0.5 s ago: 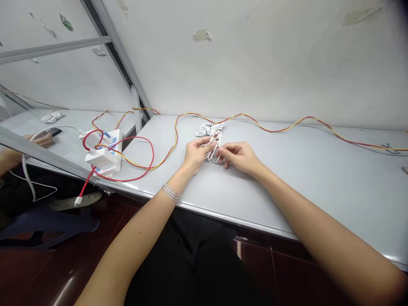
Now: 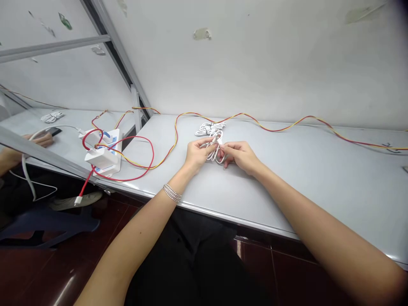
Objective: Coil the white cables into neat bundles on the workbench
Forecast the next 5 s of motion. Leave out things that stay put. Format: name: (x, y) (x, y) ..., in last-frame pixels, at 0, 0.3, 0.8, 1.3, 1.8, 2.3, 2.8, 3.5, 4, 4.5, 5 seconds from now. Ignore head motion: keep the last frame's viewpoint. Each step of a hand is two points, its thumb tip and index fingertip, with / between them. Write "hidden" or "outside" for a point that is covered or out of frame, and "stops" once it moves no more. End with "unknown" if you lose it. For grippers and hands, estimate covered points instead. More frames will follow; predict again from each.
left hand: (222, 144)/(218, 139) (221, 144)/(218, 140) (221, 146)/(220, 141) (216, 138)/(215, 146) (208, 137)/(215, 142) (215, 136)/(217, 138) (218, 139)/(218, 137) (217, 137)/(217, 137) (223, 145)/(219, 143) stops
right hand: (217, 146)/(221, 157) (218, 145)/(226, 157) (218, 146)/(229, 156) (221, 145)/(231, 154) (221, 140)/(223, 150) (223, 140)/(221, 143) (219, 146)/(219, 143) (220, 145)/(224, 144) (224, 147)/(228, 148) (222, 150)/(223, 151) (221, 149)/(224, 151)

